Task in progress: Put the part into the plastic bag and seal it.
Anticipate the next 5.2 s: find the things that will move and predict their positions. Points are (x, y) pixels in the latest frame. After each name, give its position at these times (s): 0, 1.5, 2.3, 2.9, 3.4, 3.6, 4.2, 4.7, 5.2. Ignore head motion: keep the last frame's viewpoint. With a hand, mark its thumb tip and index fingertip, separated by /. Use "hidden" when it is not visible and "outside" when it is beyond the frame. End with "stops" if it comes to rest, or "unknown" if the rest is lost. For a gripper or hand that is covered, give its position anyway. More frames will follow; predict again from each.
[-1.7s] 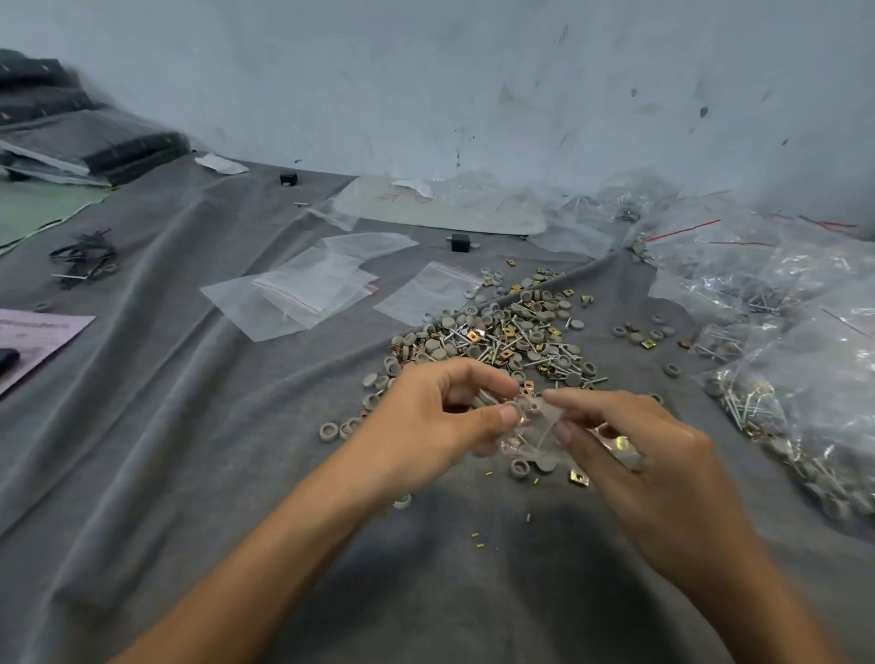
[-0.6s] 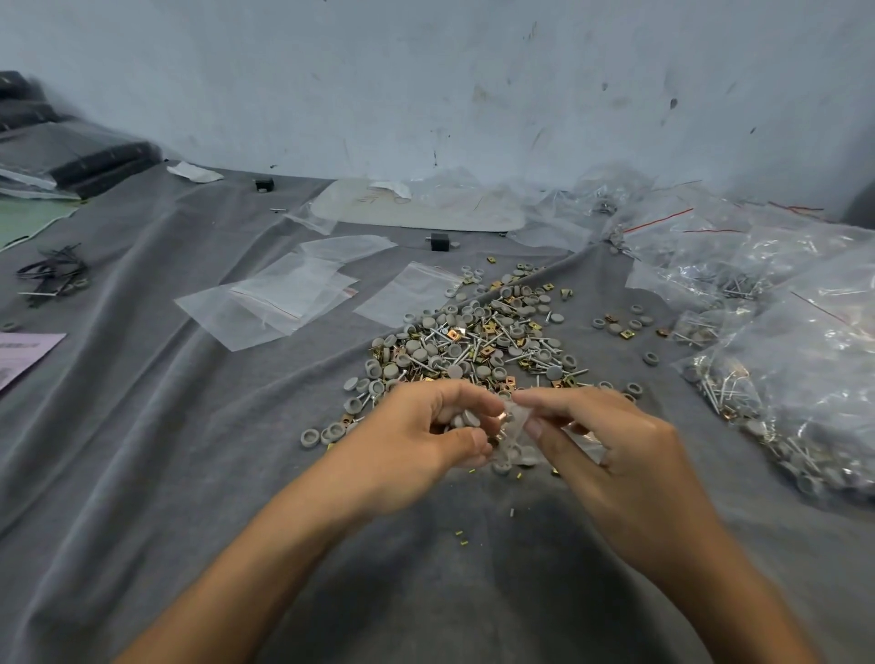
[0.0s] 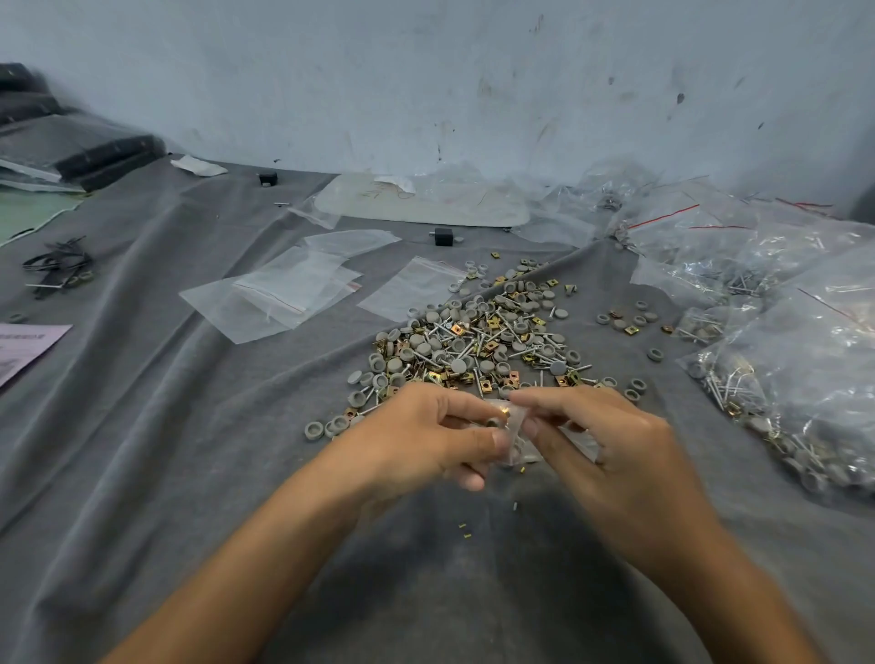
clear zip bag with red stripe: (533, 438) (539, 436) hidden hidden (563, 419) (545, 437) (580, 411) (581, 417) (560, 428)
left hand: (503, 440)/(511, 427) (430, 311)/(508, 391) unknown

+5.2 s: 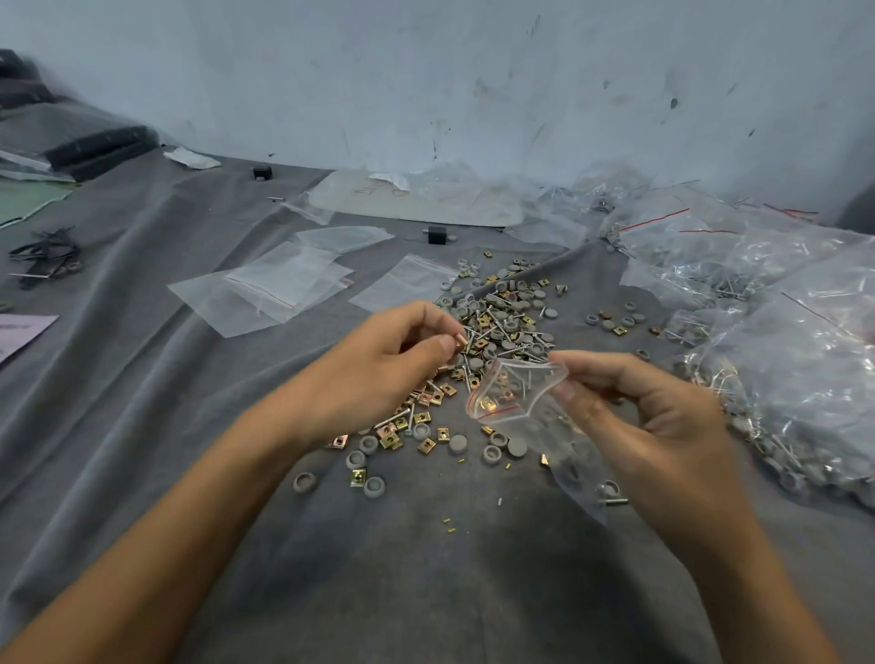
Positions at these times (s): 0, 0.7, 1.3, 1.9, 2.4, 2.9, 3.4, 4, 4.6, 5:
left hand: (449, 342)/(461, 344) (506, 382)/(512, 365) (493, 371)/(511, 357) (474, 336)/(482, 333) (448, 442)/(443, 434) (429, 414)/(438, 409) (474, 366)/(471, 354) (467, 344)/(473, 324) (437, 400)/(428, 397) (436, 398)/(431, 397)

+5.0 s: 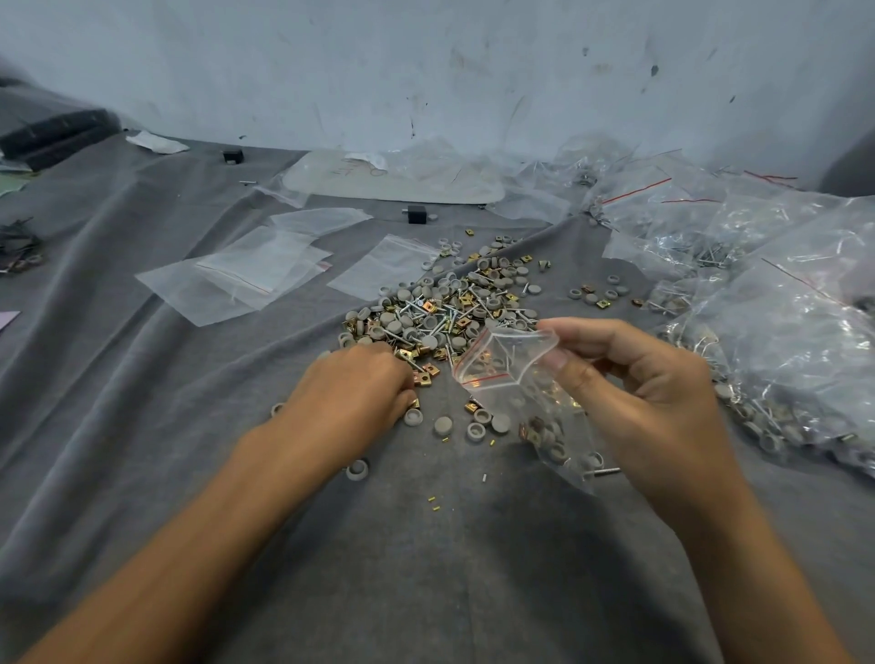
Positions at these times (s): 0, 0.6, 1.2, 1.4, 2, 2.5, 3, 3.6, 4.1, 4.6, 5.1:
left hand: (418, 378)/(414, 378) (441, 317)/(435, 328) (447, 313)/(435, 327) (452, 315)/(430, 328) (434, 328)/(427, 324) (397, 337)/(398, 321) (446, 338)/(449, 311) (454, 329)/(457, 310) (395, 392)/(380, 393) (409, 384)/(402, 388) (453, 320)/(462, 316)
right hand: (546, 356)/(542, 328) (527, 379)/(519, 349) (534, 369)/(527, 337) (537, 367)/(530, 333) (533, 365)/(527, 335) (525, 370)/(518, 340) (522, 373)/(515, 345) (528, 368)/(522, 338) (541, 361)/(536, 331) (539, 365)/(535, 333) (534, 368)/(529, 337)

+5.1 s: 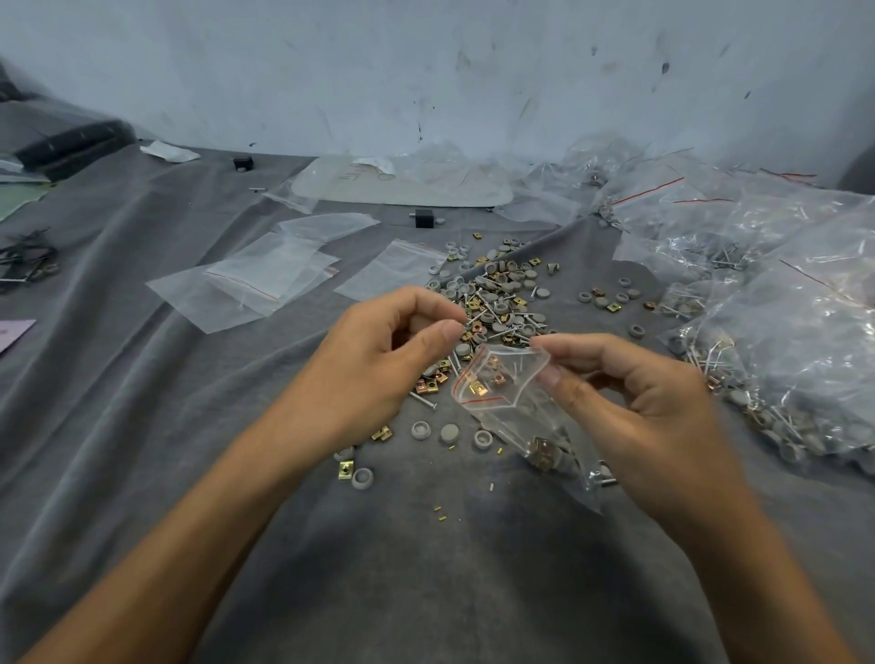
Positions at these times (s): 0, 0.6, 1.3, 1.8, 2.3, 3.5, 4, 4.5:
left hand: (458, 327)/(467, 324) (431, 387)/(438, 385) (463, 327)/(459, 334) (479, 336)/(493, 315) (388, 365)/(389, 363) (402, 337)/(388, 347) (484, 360)/(484, 365) (498, 353)/(500, 361)

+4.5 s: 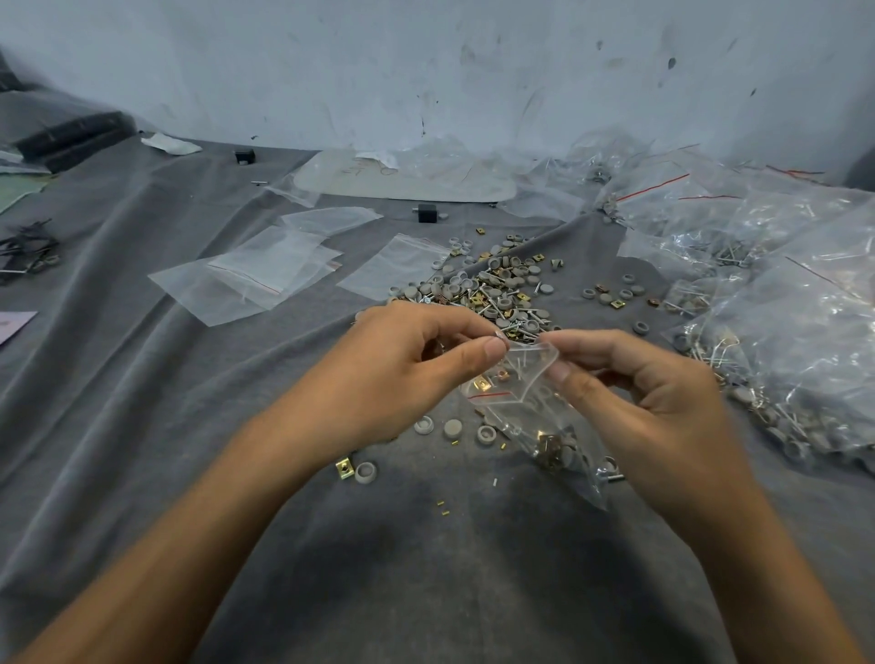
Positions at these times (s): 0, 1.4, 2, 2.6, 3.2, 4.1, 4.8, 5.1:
clear zip bag with red stripe: (536, 415) (519, 415) (499, 415) (486, 415) (488, 420) outside hidden hidden
left hand: (504, 347)/(506, 355) (500, 356)/(514, 340) (491, 345)/(495, 331) (479, 341)/(487, 340) (497, 349)/(496, 345) (348, 304)/(375, 312) (334, 279)/(332, 274) (353, 270)/(351, 274)
right hand: (548, 368)/(543, 341) (568, 346)/(540, 320) (619, 293)/(547, 296) (498, 362)/(517, 329) (545, 373)/(555, 381) outside (602, 344)/(591, 325) (576, 352)/(565, 336)

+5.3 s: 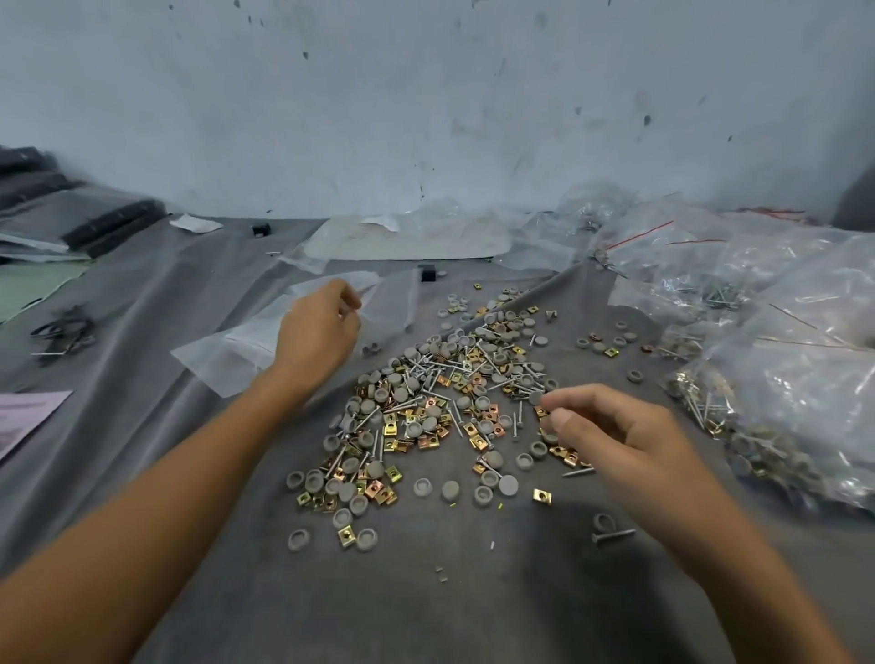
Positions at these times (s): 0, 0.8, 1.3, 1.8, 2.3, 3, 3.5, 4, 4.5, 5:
clear zip bag with red stripe: (380, 309) (464, 428) (465, 433) (472, 421) (459, 492) (583, 465) (586, 479) (556, 488) (528, 494) (556, 474)
left hand: (350, 309)/(359, 303) (395, 408)/(391, 378) (406, 416)/(396, 388) (414, 428)/(412, 402) (471, 498)/(471, 500) (406, 396)/(392, 373) (429, 408)/(424, 406) (392, 384)/(404, 361) (472, 456)/(494, 403) (458, 440)/(461, 434)
right hand: (552, 415)/(537, 403) (548, 404)/(514, 428) (539, 412)/(545, 406) (547, 424)/(530, 422) (503, 451)/(533, 469) (601, 391)/(601, 362) (583, 413)/(581, 378) (520, 457)/(517, 415) (499, 466)/(492, 421) (539, 437)/(538, 394)

